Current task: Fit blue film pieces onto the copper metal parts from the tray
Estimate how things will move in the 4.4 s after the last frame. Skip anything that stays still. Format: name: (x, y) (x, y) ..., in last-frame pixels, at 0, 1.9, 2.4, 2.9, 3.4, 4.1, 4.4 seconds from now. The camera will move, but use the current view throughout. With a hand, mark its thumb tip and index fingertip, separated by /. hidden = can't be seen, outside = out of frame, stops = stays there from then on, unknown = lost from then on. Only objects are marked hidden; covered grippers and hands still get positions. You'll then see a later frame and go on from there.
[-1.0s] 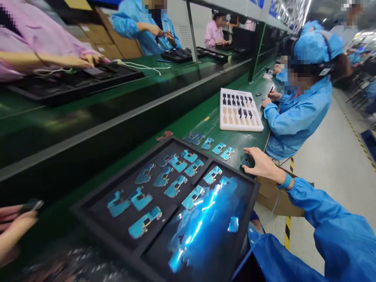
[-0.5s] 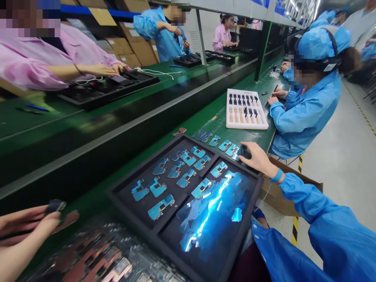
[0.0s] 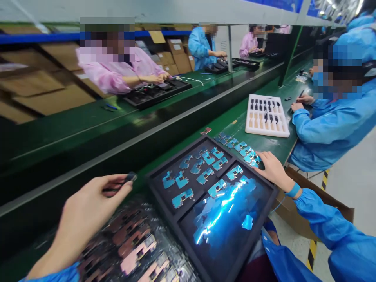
blue film-covered metal plate: (129, 179) outside (275, 160) (270, 164) stops
copper metal plate: (113, 188) hidden (303, 187) (276, 213) outside hidden hidden
left hand: (133, 182)/(129, 181) outside/(59, 280) (273, 162)/(274, 161) (264, 202)/(268, 200) outside unknown
right hand: (252, 166)/(253, 154) (273, 194)/(268, 167) (301, 197)/(303, 173) (264, 216)/(276, 183) outside outside outside

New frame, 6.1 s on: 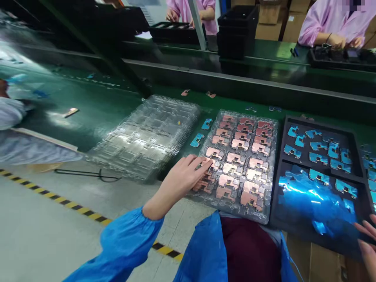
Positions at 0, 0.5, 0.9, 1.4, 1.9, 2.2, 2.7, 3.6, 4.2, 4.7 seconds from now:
copper metal plate: (311, 127) (311, 127) (318, 113) (318, 113) outside (298, 163) (207, 196) (200, 179) (205, 177) (205, 177)
copper metal plate with blue film: (251, 108) (251, 108) (251, 108) (297, 99) (333, 103) (264, 156) (183, 179) (179, 190) (239, 202) (267, 204)
left hand: (197, 169)/(209, 164) (239, 130)/(244, 128) (272, 111)/(272, 106) (279, 114)/(279, 111) (293, 122)/(293, 125) (282, 156)/(270, 165) (219, 181)/(218, 185) (189, 180)/(194, 181) (248, 200)/(252, 183) (262, 201)/(262, 197)

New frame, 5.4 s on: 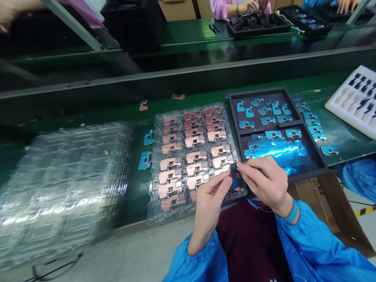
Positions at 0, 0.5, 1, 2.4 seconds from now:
copper metal plate with blue film: (236, 177) (234, 179) (228, 175) (189, 187)
left hand: (232, 176)/(235, 171) (229, 174)/(232, 174) (223, 169)/(229, 168) (178, 180)/(187, 178)
right hand: (243, 170)/(235, 166) (238, 185)/(232, 184) (239, 198)/(235, 207) (188, 179)/(190, 174)

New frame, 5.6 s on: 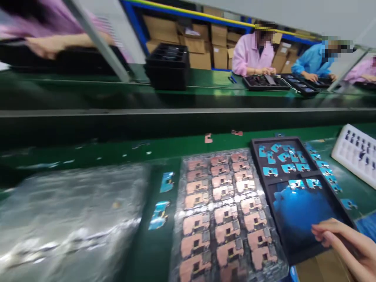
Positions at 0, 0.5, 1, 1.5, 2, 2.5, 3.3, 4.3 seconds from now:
copper metal plate: (237, 132) (237, 132) (253, 131) (314, 194) (315, 213) outside outside (199, 280)

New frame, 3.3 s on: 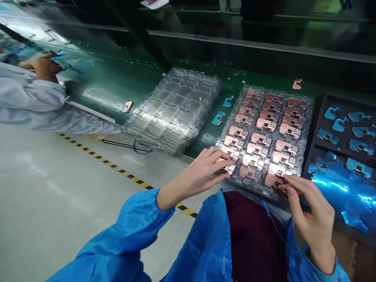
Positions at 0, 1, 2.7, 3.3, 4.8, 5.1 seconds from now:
copper metal plate: (229, 167) (225, 164) hidden hidden (227, 157) (227, 157)
copper metal plate: (297, 84) (297, 84) (328, 79) (264, 169) hidden hidden
copper metal plate: (128, 107) (128, 107) (128, 107) (128, 107) (115, 101) (129, 103)
left hand: (228, 174)/(234, 165) (221, 182)/(230, 172) (329, 89)/(324, 85) (252, 170)/(263, 166) (124, 103)/(117, 100) (133, 107)/(121, 85)
right hand: (289, 191)/(284, 182) (296, 191)/(291, 184) (349, 218)/(343, 206) (273, 187)/(270, 171) unknown

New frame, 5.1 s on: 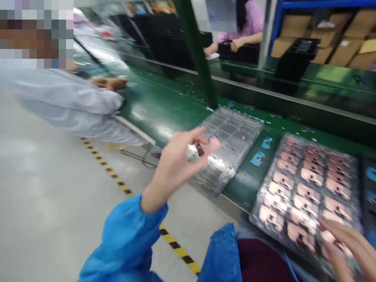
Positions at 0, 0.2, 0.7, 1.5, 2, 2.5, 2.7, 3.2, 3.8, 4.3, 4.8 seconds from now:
copper metal plate: (207, 146) (316, 220) outside outside outside outside outside outside (356, 281) (326, 186) (308, 148)
left hand: (204, 148)/(204, 131) (299, 222)/(346, 212) (371, 261)/(368, 249) (369, 277)/outside (366, 277)/outside (371, 281)/outside outside (366, 273)/(374, 272) outside/(369, 277) (296, 179)/(298, 168) (295, 145)/(297, 141)
right hand: (313, 241)/(312, 216) (332, 240)/(322, 214) outside outside outside outside outside outside (369, 275)/outside outside outside

